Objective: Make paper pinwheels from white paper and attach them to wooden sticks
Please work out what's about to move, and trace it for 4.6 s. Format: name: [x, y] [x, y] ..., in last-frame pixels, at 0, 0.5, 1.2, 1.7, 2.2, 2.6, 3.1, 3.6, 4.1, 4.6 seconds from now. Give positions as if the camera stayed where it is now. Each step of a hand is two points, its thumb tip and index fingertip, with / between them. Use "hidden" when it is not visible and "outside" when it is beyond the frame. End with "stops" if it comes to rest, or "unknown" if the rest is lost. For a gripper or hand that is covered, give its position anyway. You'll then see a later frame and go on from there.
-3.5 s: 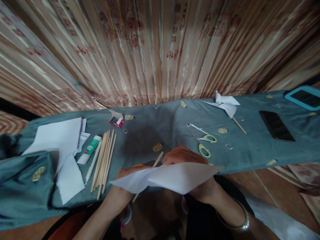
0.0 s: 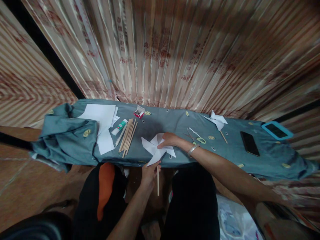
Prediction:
white paper pinwheel on a wooden stick: [158, 149] [157, 150] [158, 149] [157, 148] [156, 148] [157, 148] [157, 148] [156, 146] [153, 118] [160, 112]
left hand: [163, 161]/[159, 160] [162, 163]/[161, 164] [161, 163]/[164, 166] [162, 162]/[166, 166] [157, 162]/[161, 166] [157, 163]/[161, 167] [162, 162]/[166, 167] [160, 162]/[163, 166] [159, 136]/[160, 139] [162, 125]/[162, 128]
right hand: [157, 149]/[163, 146] [158, 150]/[161, 144] [159, 148]/[161, 144] [159, 148]/[161, 144] [159, 149]/[160, 143] [158, 148]/[161, 145] [158, 149]/[161, 146] [158, 144]/[163, 146] [184, 120]/[179, 124] [156, 139]/[155, 142]

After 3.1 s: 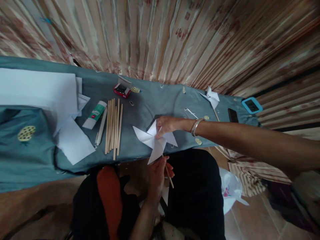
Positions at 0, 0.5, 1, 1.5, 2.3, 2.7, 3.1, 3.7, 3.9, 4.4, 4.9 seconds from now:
white paper pinwheel on a wooden stick: [155, 139] [156, 138] [156, 102] [159, 89] [165, 87] [168, 85] [168, 82] [171, 88] [170, 85] stops
left hand: [168, 157]/[169, 158] [167, 160]/[166, 160] [173, 131]/[167, 132] [166, 111]/[162, 113] [168, 115]/[165, 114] [166, 115]/[164, 114] [165, 114]/[164, 112] [168, 117]/[165, 115] [166, 115]/[163, 114] stops
right hand: [156, 139]/[158, 134] [158, 135]/[162, 135] [198, 103]/[186, 107] [157, 131]/[155, 134] [188, 99]/[184, 103] [186, 96]/[183, 100] [173, 103]/[171, 108] [193, 92]/[187, 93] [191, 94]/[186, 98] [181, 100]/[178, 104] [172, 106]/[169, 109]

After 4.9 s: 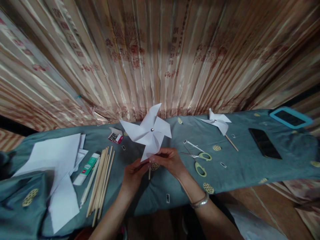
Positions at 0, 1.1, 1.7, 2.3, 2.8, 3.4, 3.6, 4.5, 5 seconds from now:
right hand: [150, 159]/[151, 159] [163, 145]/[165, 148] [150, 156]/[152, 159] [173, 138]/[171, 137] [167, 144]/[168, 145] [158, 150]/[159, 152] [155, 153]/[156, 155] [176, 139]/[175, 141] [168, 144]/[168, 149]

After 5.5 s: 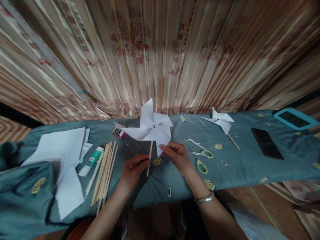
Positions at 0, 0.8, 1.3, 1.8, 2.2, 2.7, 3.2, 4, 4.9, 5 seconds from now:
white paper pinwheel on a wooden stick: [154, 127] [153, 127] [161, 134] [158, 132] [157, 131] stops
left hand: [151, 162]/[151, 158] [151, 162]/[150, 157] [154, 168]/[154, 162] [152, 165]/[152, 162] stops
right hand: [160, 147]/[162, 153] [173, 138]/[170, 147] [184, 129]/[179, 131] [181, 134]/[177, 134] [177, 136]/[175, 137] [174, 138]/[174, 137] [169, 141]/[169, 140] [159, 150]/[159, 149] [173, 138]/[174, 139] [172, 139]/[173, 141]

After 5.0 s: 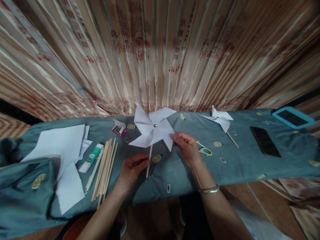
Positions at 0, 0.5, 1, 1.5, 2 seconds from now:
white paper pinwheel on a wooden stick: [154, 127] [153, 126] [155, 128] [155, 127] [165, 125]
left hand: [152, 162]/[150, 157] [152, 160]/[150, 156] [154, 161]/[153, 156] [154, 163]/[154, 157] [157, 167]/[156, 159]
right hand: [171, 136]/[173, 138] [165, 142]/[167, 146] [156, 149]/[160, 153] [150, 155]/[152, 156] [159, 155]/[159, 159]

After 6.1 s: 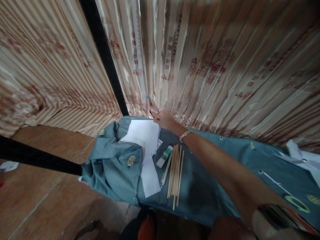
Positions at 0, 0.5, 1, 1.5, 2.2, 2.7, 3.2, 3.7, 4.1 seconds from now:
square sheet of white paper: [145, 131] [215, 146] [226, 180] [221, 176] [227, 176] [235, 181] [226, 178] [224, 177] [225, 176]
left hand: outside [241, 213]/[245, 219] [216, 193]/[222, 177] [214, 193]/[215, 180] [208, 178]/[209, 174] [224, 197]/[229, 179] [238, 226]/[236, 198] [244, 232]/[233, 194] [242, 227]/[232, 192]
right hand: [157, 121]/[156, 124] [248, 150]/[244, 153] [256, 177]/[245, 168] [264, 180]/[256, 165] [241, 206]/[233, 182] [249, 188]/[241, 180] [240, 181]/[236, 171] stops

